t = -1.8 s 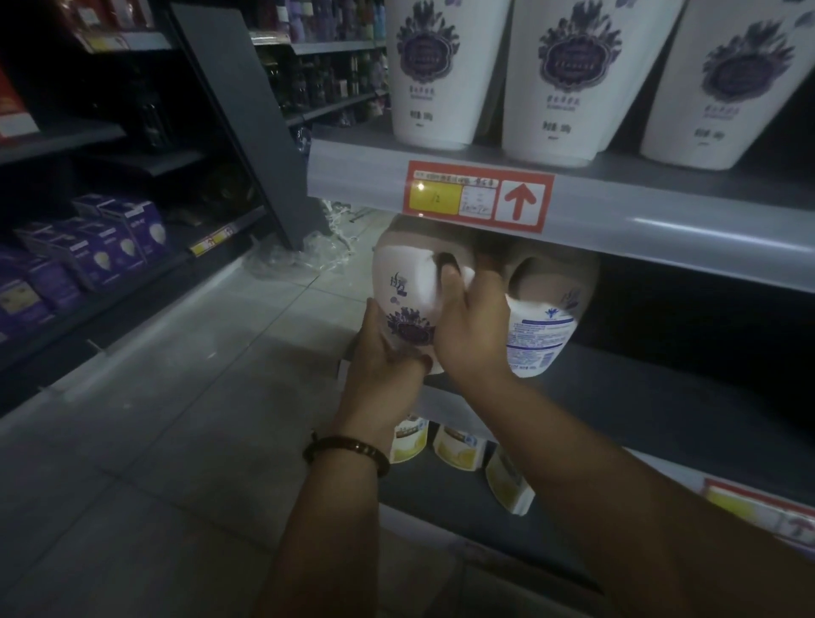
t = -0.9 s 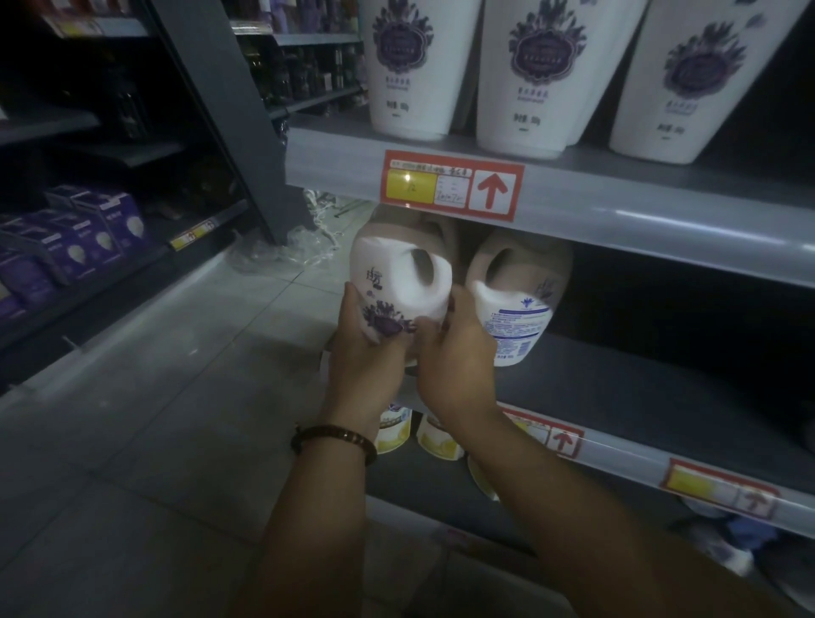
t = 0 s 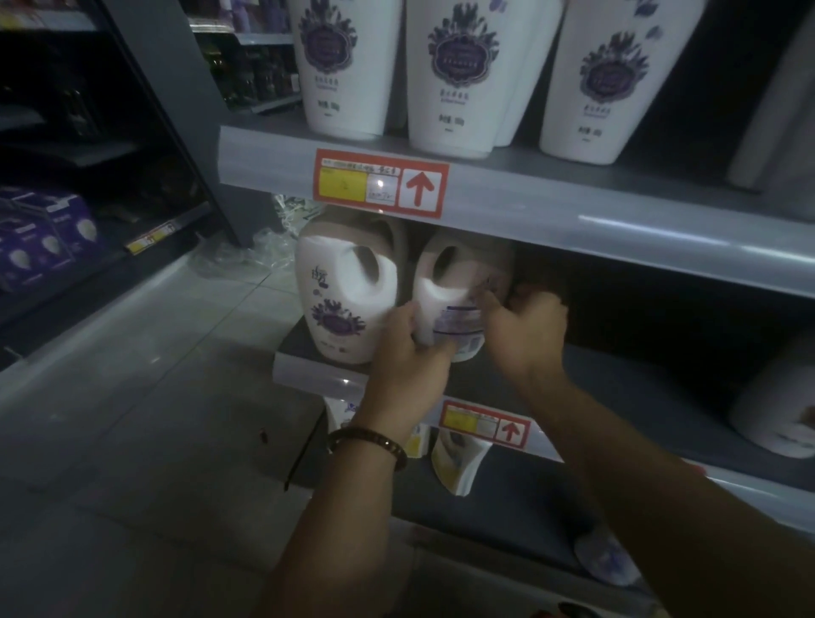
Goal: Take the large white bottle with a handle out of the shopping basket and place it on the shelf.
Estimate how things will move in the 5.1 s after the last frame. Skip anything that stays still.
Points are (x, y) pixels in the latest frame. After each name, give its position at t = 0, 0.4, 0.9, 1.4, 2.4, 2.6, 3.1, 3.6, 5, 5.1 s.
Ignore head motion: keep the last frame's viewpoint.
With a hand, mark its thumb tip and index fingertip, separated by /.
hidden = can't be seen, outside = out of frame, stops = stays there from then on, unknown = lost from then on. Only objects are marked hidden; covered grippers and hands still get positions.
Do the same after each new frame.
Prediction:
left hand: (458, 335)/(452, 309) (470, 333)/(441, 279) (465, 326)/(434, 280) (465, 329)/(446, 297) (472, 349)/(453, 299) (474, 345)/(461, 301) (476, 343)/(462, 296) (476, 341)/(470, 297) (558, 431)/(552, 382) (570, 455)/(573, 403)
right hand: (476, 284)/(487, 307) (455, 311)/(495, 285) (433, 318)/(470, 299) (436, 305)/(466, 281) (452, 315)/(471, 311) (467, 313)/(462, 313) (460, 335)/(479, 321) (467, 323)/(473, 312) (566, 423)/(561, 405) (591, 443)/(584, 425)

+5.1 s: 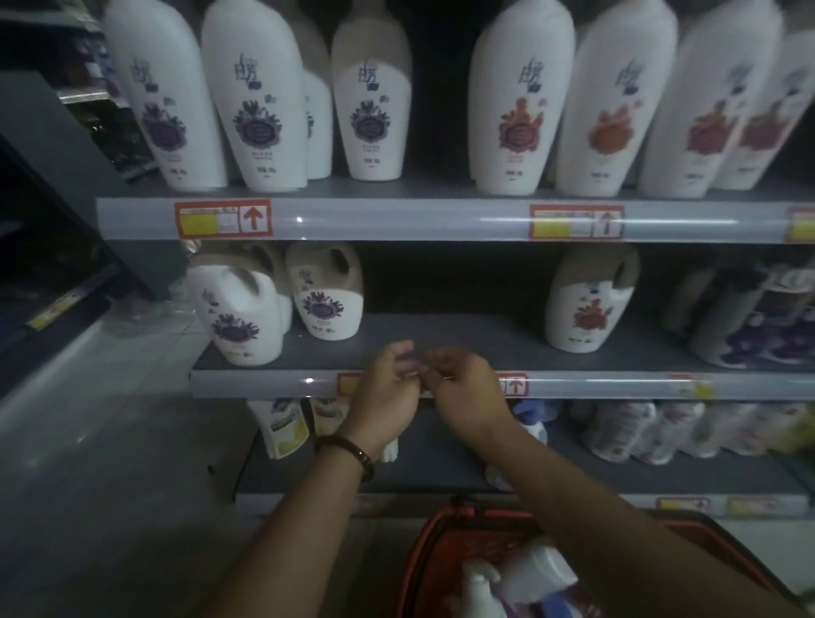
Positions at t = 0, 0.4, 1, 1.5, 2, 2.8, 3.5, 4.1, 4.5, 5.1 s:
white handled bottle with purple label: hidden outside outside outside outside outside outside outside outside (409, 483)
left hand: (412, 379)/(413, 346) (499, 458)/(499, 423) outside/(524, 604) outside/(450, 611) outside/(445, 596) outside/(475, 614) outside/(470, 565) outside/(509, 557) (524, 583)/(486, 492) (411, 471)/(385, 416)
right hand: (423, 367)/(423, 359) (497, 444)/(499, 429) (592, 606)/(589, 591) outside outside outside outside outside (513, 546)/(525, 572) (439, 434)/(445, 440)

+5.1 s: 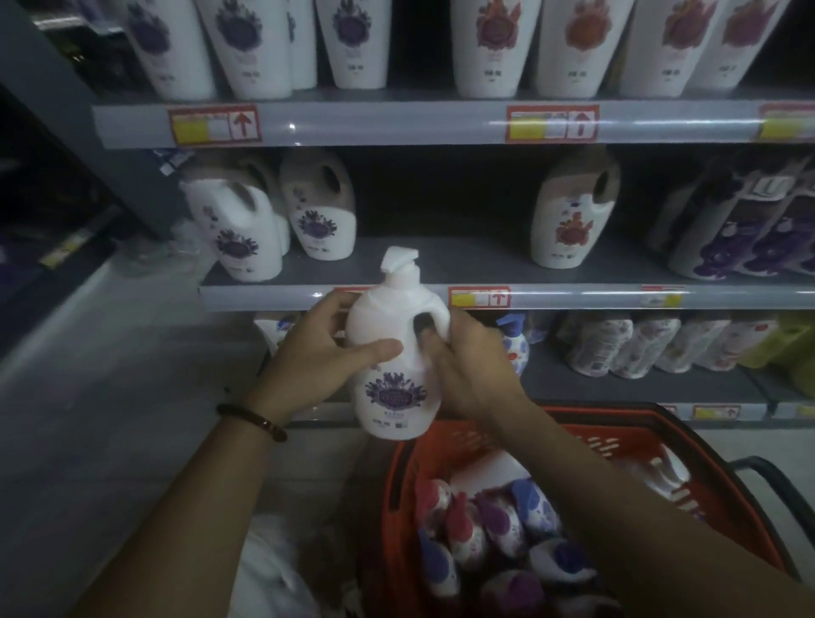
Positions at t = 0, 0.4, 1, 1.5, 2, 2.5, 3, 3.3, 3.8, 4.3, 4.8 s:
white handled bottle with purple label: (395, 357) (368, 305) (338, 246) (332, 259) (329, 242) (321, 222) stops
left hand: (396, 348)/(374, 307) (380, 304)/(368, 300) (348, 237)/(307, 221) (333, 242)/(294, 225) (329, 222)/(287, 193) (302, 234)/(279, 186) (305, 238)/(277, 185) (308, 240)/(275, 187) (319, 227)/(274, 185) (309, 237)/(284, 218) (360, 257)/(352, 239)
right hand: (421, 319)/(429, 329) (393, 272)/(403, 281) (356, 209)/(365, 215) (345, 223)/(356, 230) (337, 201)/(350, 210) (322, 170)/(342, 197) (326, 179)/(342, 199) (327, 185)/(342, 194) (329, 196)/(347, 200) (344, 214)/(357, 206) (386, 243)/(393, 228)

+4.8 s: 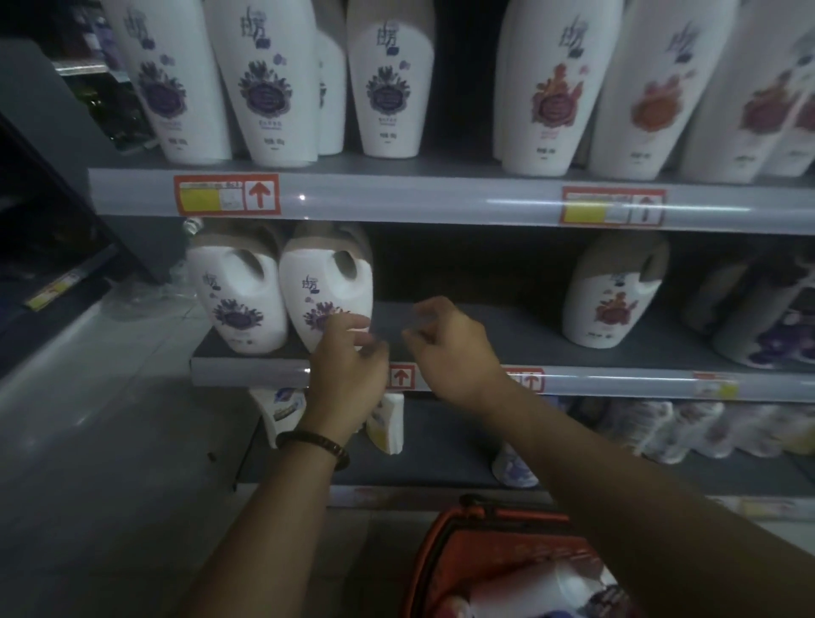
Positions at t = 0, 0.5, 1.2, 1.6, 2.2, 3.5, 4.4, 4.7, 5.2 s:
white pump bottle with red flower label: (528, 591) (528, 591) (528, 591) (528, 591) (562, 588) (539, 577) (542, 561) (558, 550) (579, 529)
left hand: (378, 340)/(370, 319) (479, 401)/(469, 374) (547, 584)/(540, 555) outside/(553, 604) (624, 606)/(606, 559) (554, 605)/(547, 570) (582, 597)/(563, 556) (621, 604)/(583, 539) (662, 550)/(584, 485)
right hand: (410, 326)/(417, 307) (497, 396)/(497, 376) (601, 593)/(592, 571) outside outside (577, 593)/(582, 588) (596, 561)/(595, 556) (614, 536)/(613, 538) (653, 528)/(632, 509)

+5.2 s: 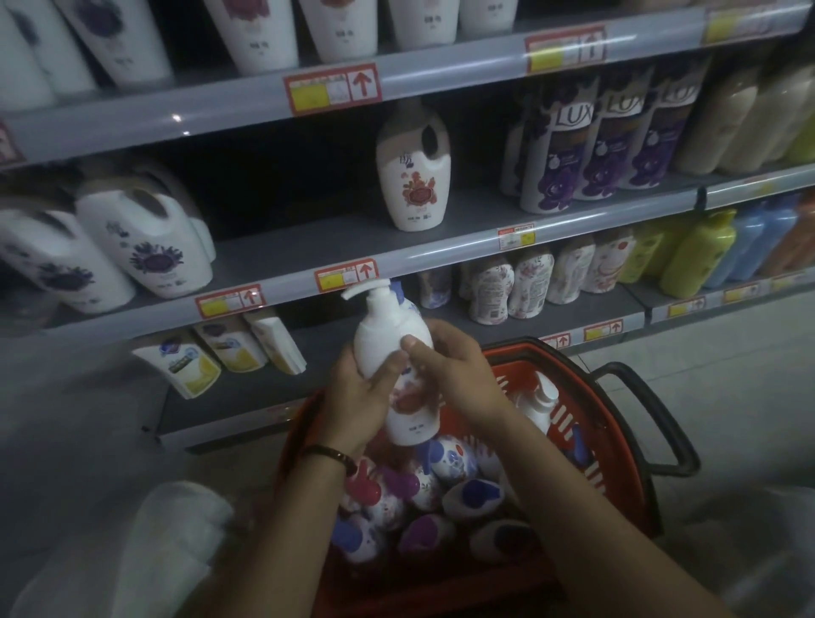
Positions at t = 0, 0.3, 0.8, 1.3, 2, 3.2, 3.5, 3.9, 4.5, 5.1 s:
white pump bottle with red flower label: (399, 370) (390, 334) (406, 235) (500, 54) outside outside outside outside outside outside
left hand: (405, 351)/(381, 332) (390, 310)/(369, 286) (435, 191)/(387, 162) outside outside outside outside outside outside outside
right hand: (413, 342)/(407, 336) (399, 335)/(401, 304) (407, 250)/(420, 199) (496, 59)/(517, 9) outside outside outside outside outside outside

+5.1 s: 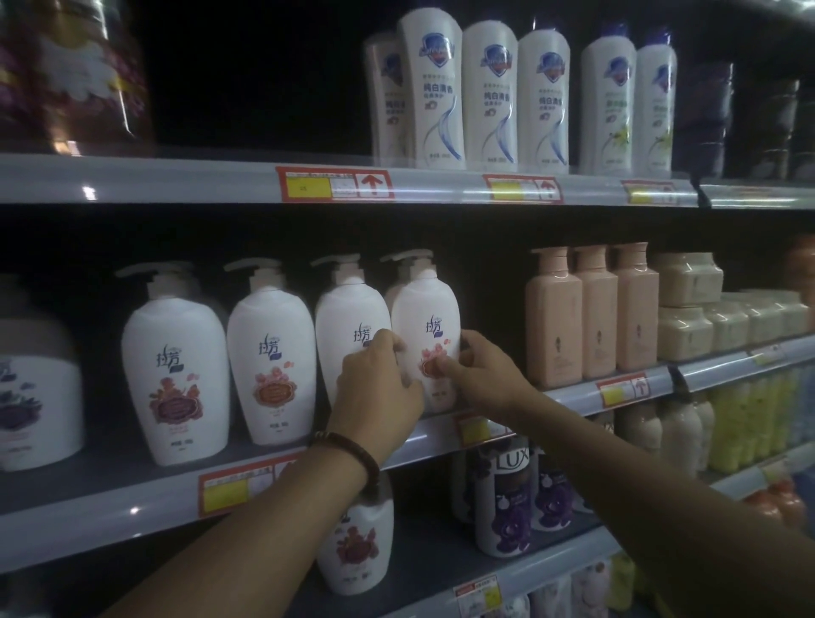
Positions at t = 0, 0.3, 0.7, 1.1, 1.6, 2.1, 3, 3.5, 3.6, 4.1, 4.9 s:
left hand: (418, 377)/(404, 345) (405, 379)/(403, 362) (424, 430)/(418, 403) (402, 542)/(397, 506) outside outside outside outside outside outside outside
right hand: (428, 360)/(442, 341) (432, 364)/(451, 344) (439, 407)/(455, 368) (412, 515)/(424, 461) outside outside outside outside outside outside outside

